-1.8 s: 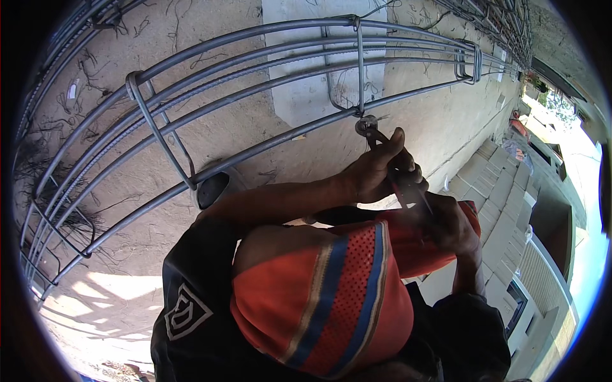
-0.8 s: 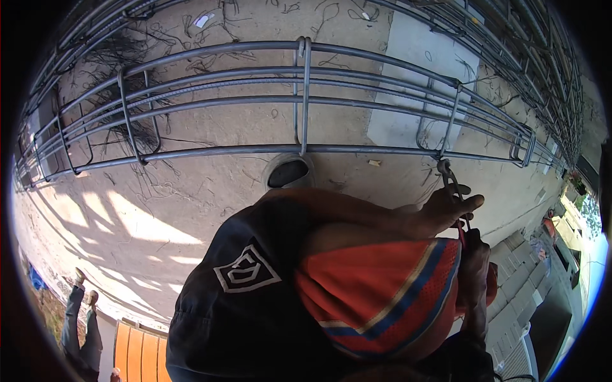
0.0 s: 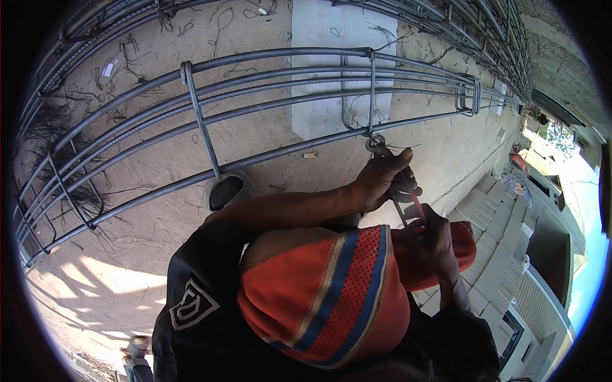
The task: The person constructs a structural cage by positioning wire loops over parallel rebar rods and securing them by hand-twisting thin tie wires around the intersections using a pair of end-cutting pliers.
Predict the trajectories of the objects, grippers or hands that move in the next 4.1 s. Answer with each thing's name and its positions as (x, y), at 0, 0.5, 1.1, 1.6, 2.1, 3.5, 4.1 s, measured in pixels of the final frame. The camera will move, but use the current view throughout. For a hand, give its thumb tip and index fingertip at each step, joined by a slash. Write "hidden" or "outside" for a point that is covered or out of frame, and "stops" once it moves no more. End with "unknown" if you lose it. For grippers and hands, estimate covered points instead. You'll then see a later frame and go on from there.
red-handled end-cutting pliers: (398, 181) (399, 188) (393, 190) (405, 185) (369, 177) (348, 166) (358, 146)
left hand: (407, 149)/(409, 172) (397, 166)/(407, 183) (402, 172)/(407, 188) (322, 143)/(328, 142) (313, 144)/(323, 138) (290, 132)/(297, 133) (354, 68)/(347, 38)
right hand: (398, 229)/(412, 209) (429, 222)/(419, 223) (388, 239)/(375, 241) (381, 225)/(374, 239) (381, 216)/(370, 233) (367, 168)/(371, 165) (371, 161)/(372, 160)

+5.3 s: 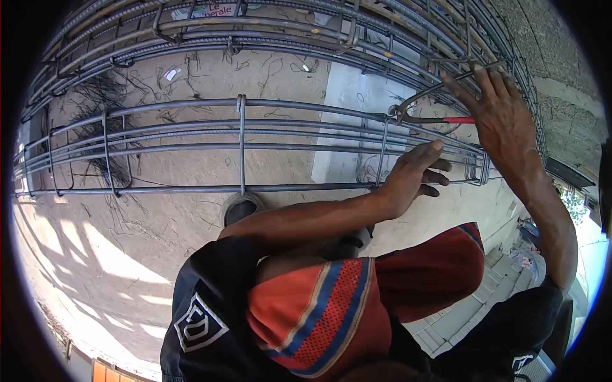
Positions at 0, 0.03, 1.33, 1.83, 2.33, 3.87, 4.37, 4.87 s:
red-handled end-cutting pliers: (430, 107) (429, 105) (425, 111) (419, 104) (423, 104) (471, 113) (450, 96) (446, 117)
left hand: (438, 142)/(444, 149) (437, 136)/(444, 144) (386, 128)/(386, 119) (377, 123)/(387, 96) (387, 137)/(397, 117) (457, 135)/(449, 116) (451, 112)/(446, 102) (450, 133)/(444, 111)
right hand: (491, 102)/(454, 70) (489, 102)/(452, 71) (464, 105)/(463, 88) (460, 91)/(449, 65) (469, 100)/(451, 69) (478, 116)/(485, 120) (456, 128)/(452, 122) (452, 141)/(463, 144)

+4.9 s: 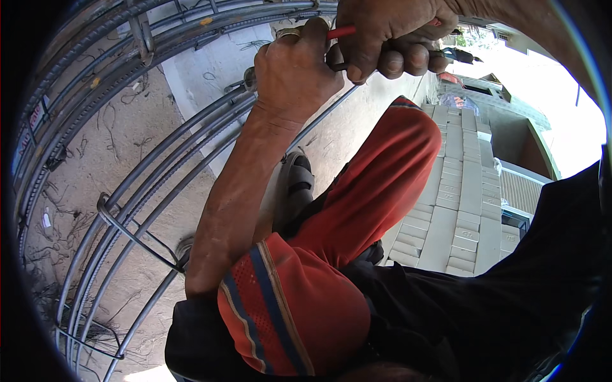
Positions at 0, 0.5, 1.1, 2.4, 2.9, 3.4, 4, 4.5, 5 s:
red-handled end-cutting pliers: (330, 48) (329, 43) (320, 48) (316, 44) (327, 40) (343, 48) (341, 42) (330, 41) (322, 35)
left hand: (341, 57)/(322, 37) (359, 44)/(350, 34) (364, 36)/(344, 20) (374, 48)/(350, 25) (370, 58)/(355, 30) (377, 58)/(363, 37) (355, 58)/(344, 38) (354, 45)/(341, 25) (353, 48)/(342, 19)
right hand: (355, 83)/(371, 79) (390, 32)/(375, 14) (382, 52)/(383, 57) (407, 24)/(385, 3) (404, 34)/(416, 24) (415, 77)/(417, 57) (406, 34)/(388, 2) (368, 4)/outside (378, 13)/outside

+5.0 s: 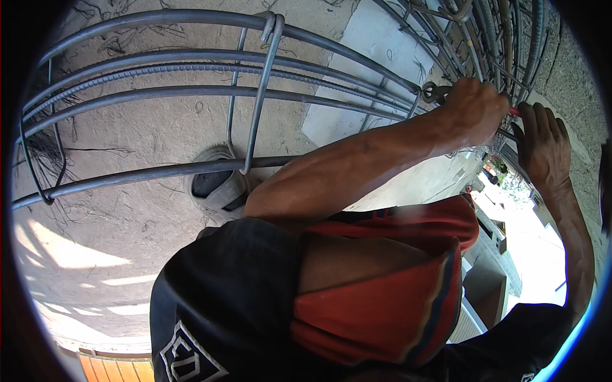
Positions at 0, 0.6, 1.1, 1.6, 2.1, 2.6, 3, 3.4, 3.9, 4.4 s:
red-handled end-cutting pliers: (478, 110) (479, 114) (482, 123) (481, 124) (481, 120) (480, 118) (477, 122) (473, 104) (478, 105) (475, 111)
left hand: (485, 134)/(494, 112) (494, 138)/(504, 110) (495, 138)/(515, 100) (492, 140)/(519, 98) (497, 129)/(520, 110) (493, 132)/(496, 109) (483, 149)/(488, 130) (486, 130)/(485, 112) (486, 119)/(490, 101) (484, 127)/(488, 107)
right hand: (519, 131)/(525, 113) (522, 140)/(527, 111) (525, 130)/(519, 126) (526, 113)/(521, 113) (519, 156)/(519, 134) (525, 131)/(530, 126) (506, 155)/(498, 167) (516, 116)/(522, 111) (520, 117)/(526, 104) (508, 140)/(521, 114)

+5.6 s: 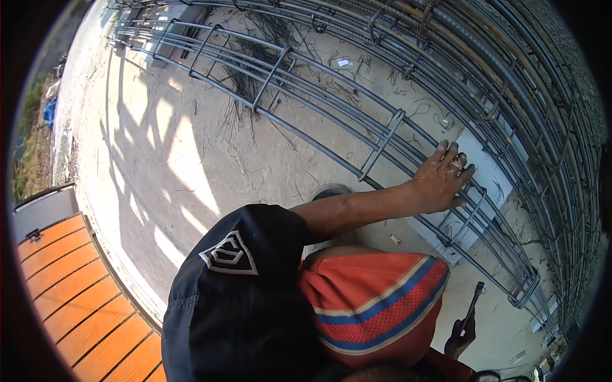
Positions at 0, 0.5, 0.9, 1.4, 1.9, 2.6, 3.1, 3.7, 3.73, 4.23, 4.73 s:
red-handled end-cutting pliers: (472, 308) (407, 266) (357, 273) (433, 263) (438, 316) (480, 285) (500, 287) (405, 282) (400, 281) (392, 275) (408, 265)
left hand: (459, 203)/(468, 166) (415, 189)/(409, 155) (390, 177)/(395, 162) (392, 169)/(393, 161) (515, 341)/(501, 338) (524, 285)/(516, 287) (525, 283)/(519, 283) (445, 287)/(446, 291) (441, 285)/(442, 288) (441, 284)/(429, 289) (517, 285)/(513, 284)
right hand: (459, 321)/(470, 308) (421, 286)/(430, 276) (405, 294)/(416, 277) (460, 303)/(469, 291) outside/(500, 363) (518, 289)/(523, 283) (518, 286)/(515, 288) (518, 286)/(515, 287) (518, 285)/(516, 286) (518, 284)/(516, 279) (521, 282)/(518, 279)

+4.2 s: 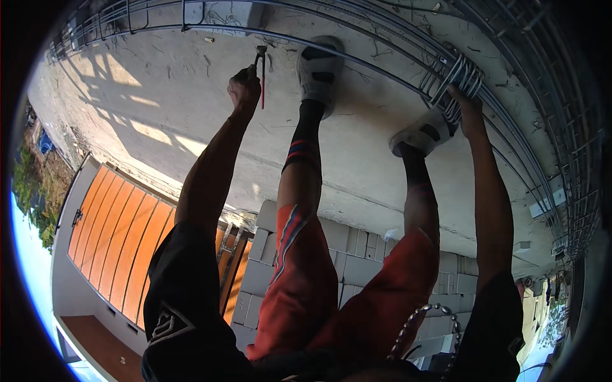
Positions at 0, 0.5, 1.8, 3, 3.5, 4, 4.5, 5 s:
red-handled end-cutting pliers: (258, 74) (278, 62) stops
rectangular steel stirrup loop: hidden (437, 72) (430, 64) (325, 11) (312, 5) (294, 15) stops
rectangular steel stirrup loop: hidden hidden hidden hidden hidden (450, 80) (391, 36) (410, 56)
bunch of steel stirrup loops: (453, 84) (461, 82) (466, 89) (465, 97) (467, 100) (472, 84) (461, 91) (460, 95)
left hand: (254, 65)/(255, 75) (441, 86)/(436, 83) (418, 69)/(417, 69) (323, 15)/(316, 25) (316, 16)/(306, 16) (463, 93)/(458, 83) (390, 38)/(384, 40) (411, 49)/(405, 54)
right hand: (450, 89)/(453, 84) (452, 84)/(450, 81) (457, 91)/(457, 91) (461, 96)/(458, 99) (465, 96)/(465, 94) (458, 93)/(454, 86) (454, 90)/(449, 93) (452, 94)/(451, 92)

